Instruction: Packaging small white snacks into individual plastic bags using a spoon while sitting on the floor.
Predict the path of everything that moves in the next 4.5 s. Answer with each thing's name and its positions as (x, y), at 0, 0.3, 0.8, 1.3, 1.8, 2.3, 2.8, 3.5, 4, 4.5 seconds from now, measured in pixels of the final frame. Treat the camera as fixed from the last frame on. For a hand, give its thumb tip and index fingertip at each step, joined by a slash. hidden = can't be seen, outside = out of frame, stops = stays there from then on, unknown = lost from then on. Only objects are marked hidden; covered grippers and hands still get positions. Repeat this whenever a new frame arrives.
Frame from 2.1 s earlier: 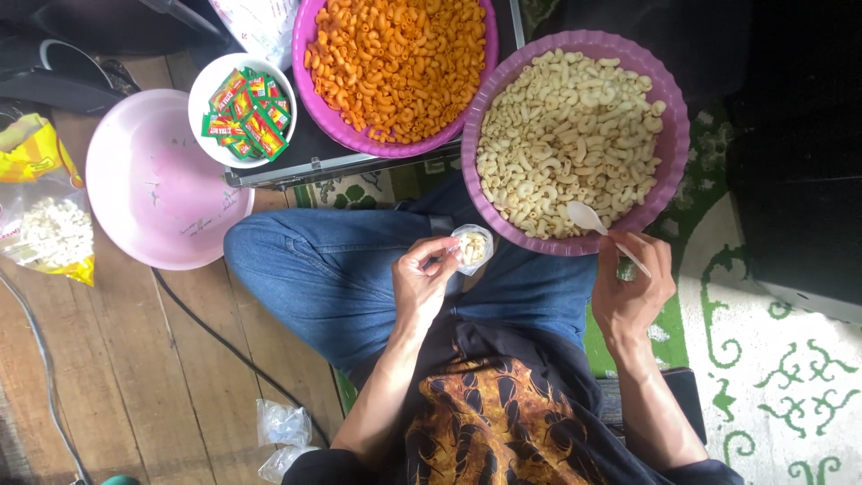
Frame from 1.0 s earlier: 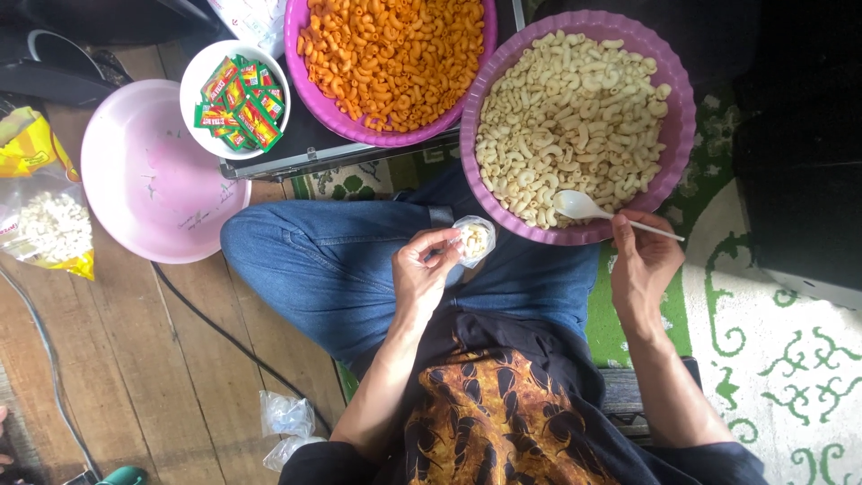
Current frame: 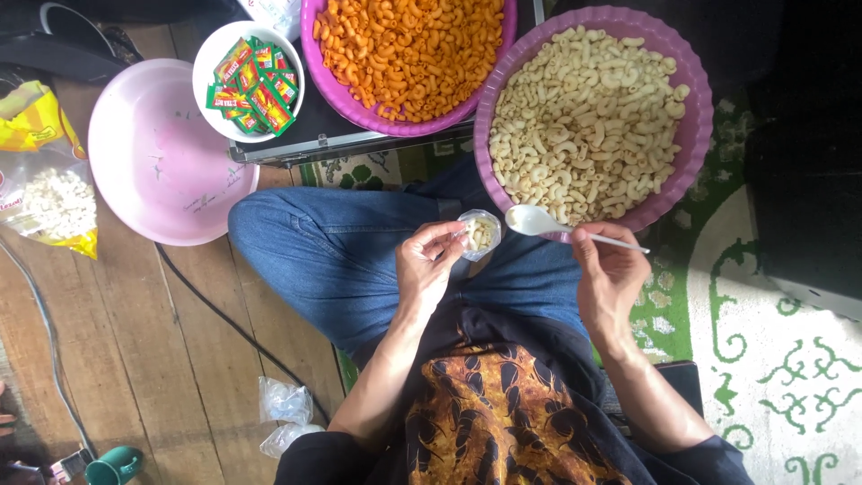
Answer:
white plastic spoon: (564, 230) (538, 239) (522, 246) (598, 229) (598, 221) (602, 220) (604, 223) (575, 238) (545, 248) (531, 255)
right hand: (575, 228)/(578, 229) (543, 242)/(550, 241) (526, 254)/(528, 251) (606, 235)/(608, 232) (608, 223)/(608, 222) (608, 218)/(609, 220) (616, 220)/(617, 224) (591, 242)/(591, 241) (553, 252)/(556, 252) (535, 263)/(539, 259)

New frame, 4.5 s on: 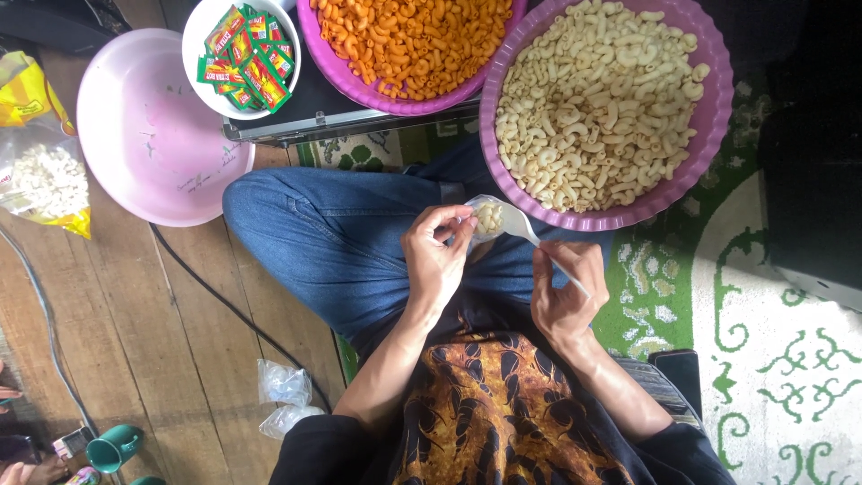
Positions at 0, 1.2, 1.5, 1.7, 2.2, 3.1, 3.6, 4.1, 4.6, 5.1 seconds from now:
white plastic spoon: (535, 241) (604, 209) (604, 205) (593, 206) (597, 204) (606, 209) (611, 186) (559, 224) (519, 231) (514, 230)
small clear plastic bag of white snacks: (485, 218) (488, 222) (485, 235) (482, 235) (469, 204) (470, 236) (469, 182) (477, 207) (465, 210) (467, 210)
left hand: (477, 219)/(472, 210) (476, 223)/(473, 213) (474, 236)/(470, 225) (471, 239)/(465, 227) (458, 208)/(450, 196) (458, 240)/(451, 228) (457, 187)/(448, 173) (465, 211)/(459, 198) (456, 214)/(453, 204) (458, 215)/(455, 206)
right hand: (539, 249)/(543, 246) (612, 219)/(616, 211) (613, 209)/(614, 207) (598, 209)/(602, 207) (602, 204)/(603, 204) (618, 212)/(620, 211) (625, 186)/(626, 190) (567, 223)/(572, 224) (525, 234)/(527, 233) (521, 233)/(522, 232)

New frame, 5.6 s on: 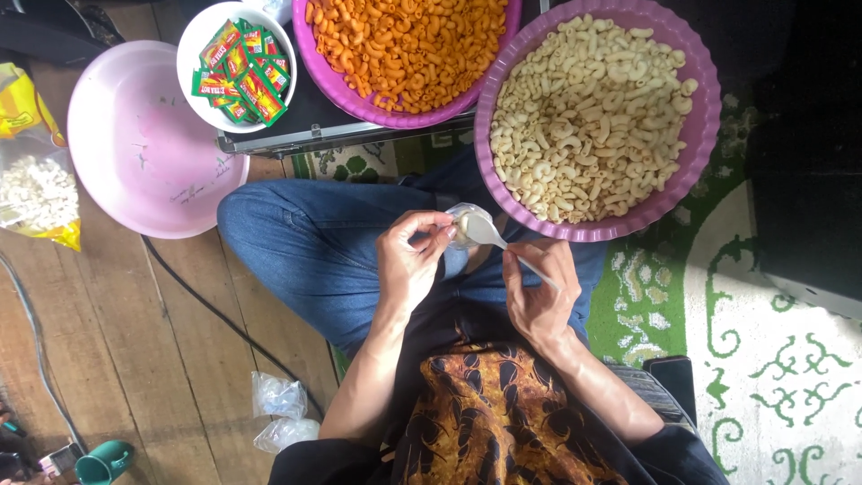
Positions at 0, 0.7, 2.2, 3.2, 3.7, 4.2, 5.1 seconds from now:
white plastic spoon: (504, 245) (503, 249) (590, 208) stops
right hand: (510, 250)/(511, 248) (510, 257)/(508, 254) (598, 208)/(597, 210) stops

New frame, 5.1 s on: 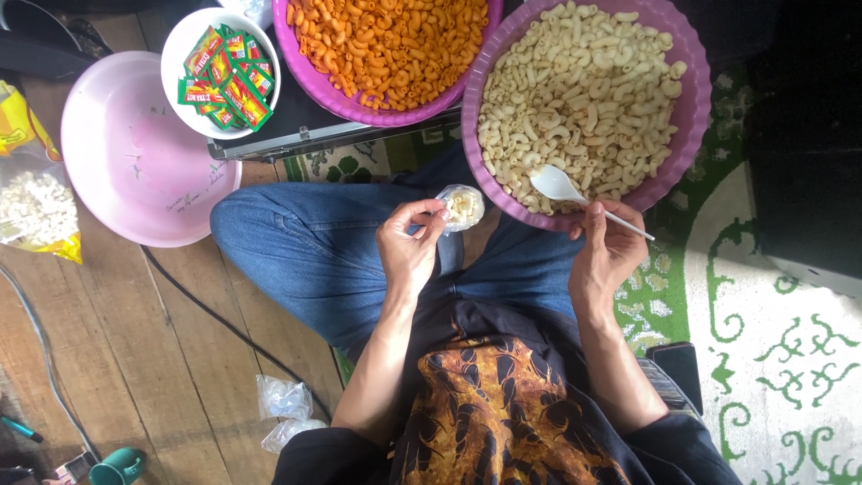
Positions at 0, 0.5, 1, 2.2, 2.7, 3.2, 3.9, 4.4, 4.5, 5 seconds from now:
white plastic spoon: (583, 201) (553, 218) (522, 229) (545, 224) (587, 192) (583, 187) stops
right hand: (594, 201)/(594, 203) (568, 219)/(565, 220) (527, 232)/(531, 231) (549, 227)/(547, 223) (602, 198)/(597, 196) (590, 188)/(592, 188) stops

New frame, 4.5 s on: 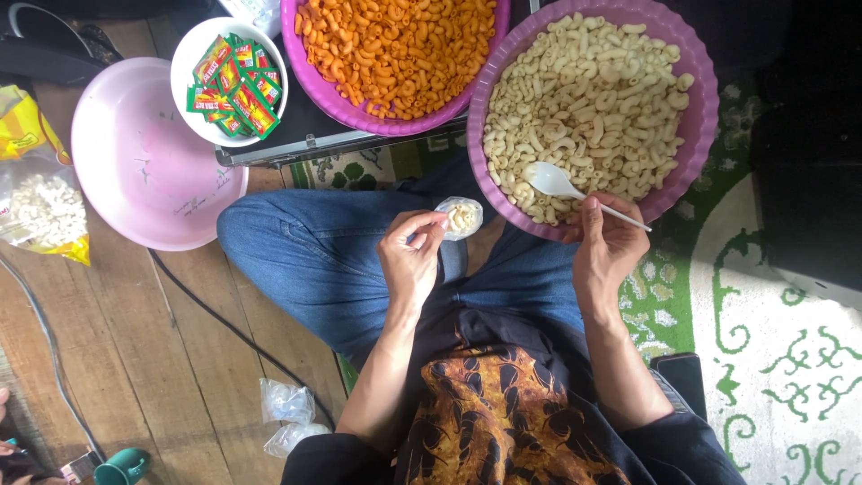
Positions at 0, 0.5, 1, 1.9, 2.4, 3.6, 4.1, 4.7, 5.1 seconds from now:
white plastic spoon: (582, 197) (583, 199) (561, 212) (509, 234) (498, 243) (501, 240) (525, 237) (557, 228) (567, 218)
right hand: (590, 198)/(589, 198) (591, 199)/(591, 200) (573, 213)/(570, 212) (513, 236)/(515, 233) (500, 253)/(502, 247) (506, 243)/(506, 241) (528, 243)/(530, 240) (564, 229)/(567, 226) (572, 217)/(573, 217)

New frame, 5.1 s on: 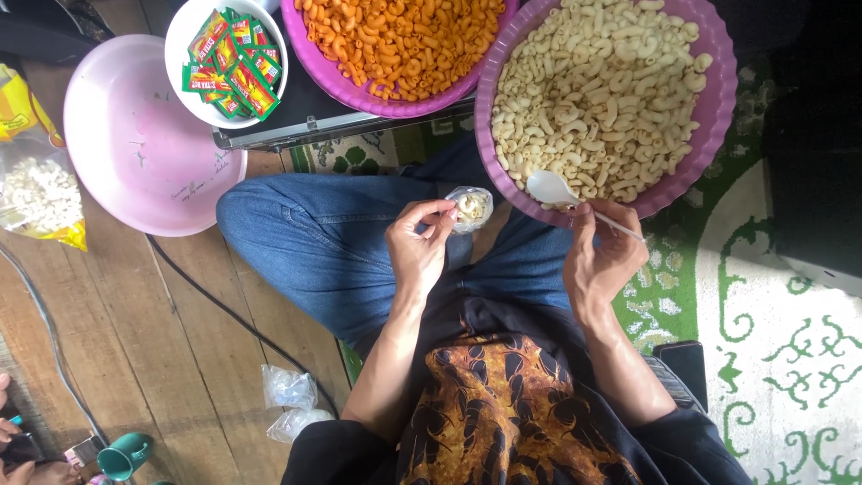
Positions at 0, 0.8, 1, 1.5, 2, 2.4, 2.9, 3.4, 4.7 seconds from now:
white plastic spoon: (578, 203) (571, 198) (572, 198) (576, 200) (578, 201) (570, 197) (574, 199) (569, 203) (520, 230)
right hand: (583, 202)/(584, 203) (577, 198)/(578, 201) (580, 200)/(580, 203) (587, 202)/(589, 204) (588, 203)/(589, 205) (579, 199)/(580, 202) (583, 202)/(585, 204) (580, 206)/(582, 206) (523, 236)/(523, 237)

